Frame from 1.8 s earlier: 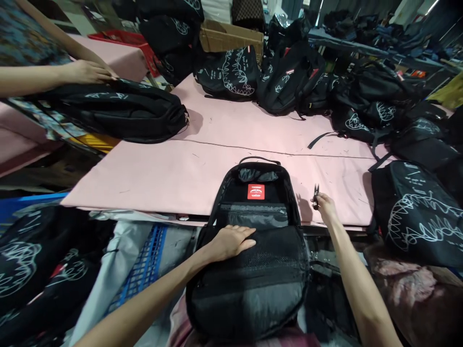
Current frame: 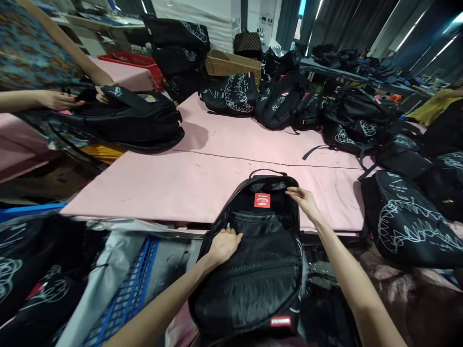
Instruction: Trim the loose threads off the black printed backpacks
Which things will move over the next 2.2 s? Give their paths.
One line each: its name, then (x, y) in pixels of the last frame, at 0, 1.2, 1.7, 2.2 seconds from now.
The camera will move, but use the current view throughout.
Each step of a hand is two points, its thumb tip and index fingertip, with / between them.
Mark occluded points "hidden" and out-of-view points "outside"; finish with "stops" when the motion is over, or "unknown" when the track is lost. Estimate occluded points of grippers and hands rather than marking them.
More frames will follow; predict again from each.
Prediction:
black backpack with white scribble print: (250, 257) (262, 238) (260, 248) (254, 260)
left hand: (241, 234)/(235, 236) (301, 188)/(296, 191) (229, 207)/(227, 214) (219, 244)/(219, 240)
right hand: (291, 194)/(288, 190) (309, 239)/(303, 238) (311, 238)/(305, 243) (287, 277)/(279, 277)

